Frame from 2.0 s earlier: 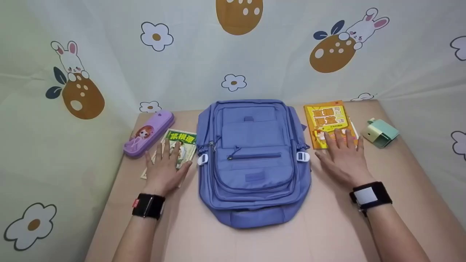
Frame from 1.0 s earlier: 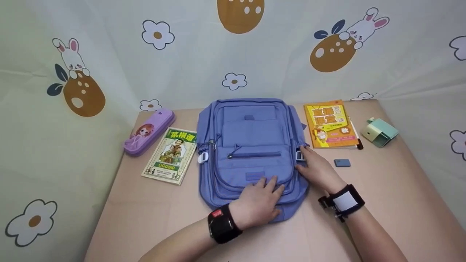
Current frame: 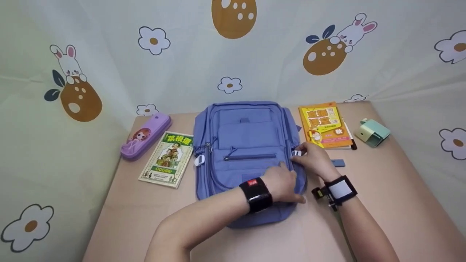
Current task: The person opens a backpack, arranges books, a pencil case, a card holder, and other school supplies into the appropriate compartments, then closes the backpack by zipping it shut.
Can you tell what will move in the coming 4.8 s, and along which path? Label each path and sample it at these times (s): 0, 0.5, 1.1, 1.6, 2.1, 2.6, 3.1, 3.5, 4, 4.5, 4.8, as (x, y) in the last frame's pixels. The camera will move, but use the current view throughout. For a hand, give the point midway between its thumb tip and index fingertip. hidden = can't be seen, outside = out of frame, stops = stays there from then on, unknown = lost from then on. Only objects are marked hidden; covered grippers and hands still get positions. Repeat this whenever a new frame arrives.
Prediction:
left hand: (294, 188) (284, 184) (276, 180) (278, 181) (280, 182) (282, 198) (272, 195) (271, 193) (266, 202) (248, 198) (249, 195)
right hand: (291, 156) (302, 154) (295, 159) (300, 155) (304, 172) (305, 176) (308, 179) (305, 193) (299, 200) stops

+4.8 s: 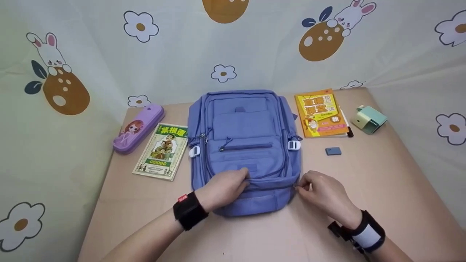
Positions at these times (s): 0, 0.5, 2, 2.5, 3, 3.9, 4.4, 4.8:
left hand: (246, 185) (246, 186) (229, 187) (228, 187) (229, 188) (241, 209) (230, 203) (215, 206)
right hand: (296, 192) (275, 201) (255, 205) (245, 204) (270, 188) stops

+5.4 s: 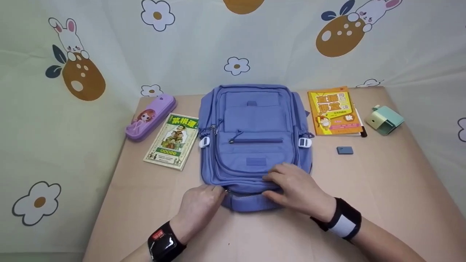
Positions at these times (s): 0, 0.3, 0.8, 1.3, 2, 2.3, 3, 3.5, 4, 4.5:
left hand: (219, 195) (219, 195) (211, 193) (196, 187) (198, 185) (196, 180) (194, 161) (193, 162) (193, 161) (193, 146)
right hand: (260, 190) (246, 189) (247, 185) (248, 187) (228, 192) (230, 190) (229, 189) (207, 184) (209, 184) (211, 184)

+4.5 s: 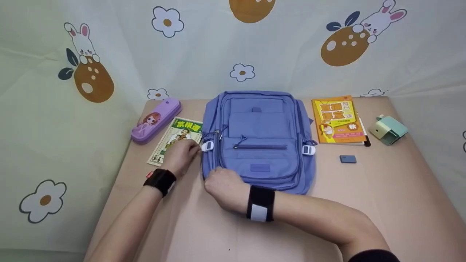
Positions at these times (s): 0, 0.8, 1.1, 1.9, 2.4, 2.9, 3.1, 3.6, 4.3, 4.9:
left hand: (197, 150) (199, 144) (200, 145) (217, 156) (225, 189) (229, 182) (229, 170) (230, 152) (230, 142) (232, 145)
right hand: (214, 188) (214, 190) (239, 189) (286, 195) (287, 190) (289, 174) (292, 164) (297, 142) (304, 137) (332, 129)

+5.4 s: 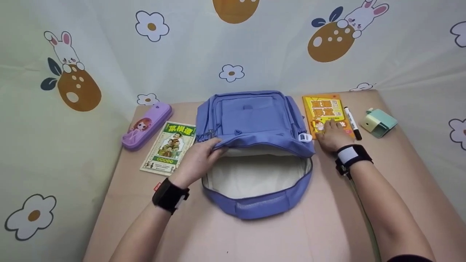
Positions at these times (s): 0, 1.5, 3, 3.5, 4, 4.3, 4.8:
orange and yellow book: (328, 117) (323, 117) (322, 117) (322, 117) (322, 116) (324, 110) (338, 107)
right hand: (320, 129) (330, 135) (329, 135) (330, 134) (338, 125) (339, 120) (357, 120)

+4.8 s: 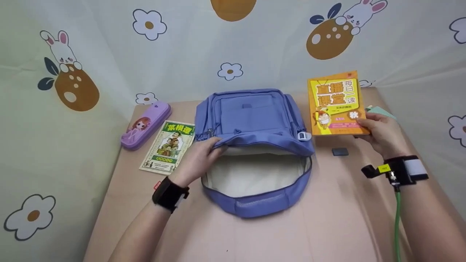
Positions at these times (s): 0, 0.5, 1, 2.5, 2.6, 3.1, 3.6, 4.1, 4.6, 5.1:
orange and yellow book: (337, 105) (350, 115) (276, 199) (256, 154) stops
right hand: (356, 117) (370, 130) (304, 181) (267, 145) (267, 144) (271, 150) (283, 163) (305, 131) (299, 139) (297, 141)

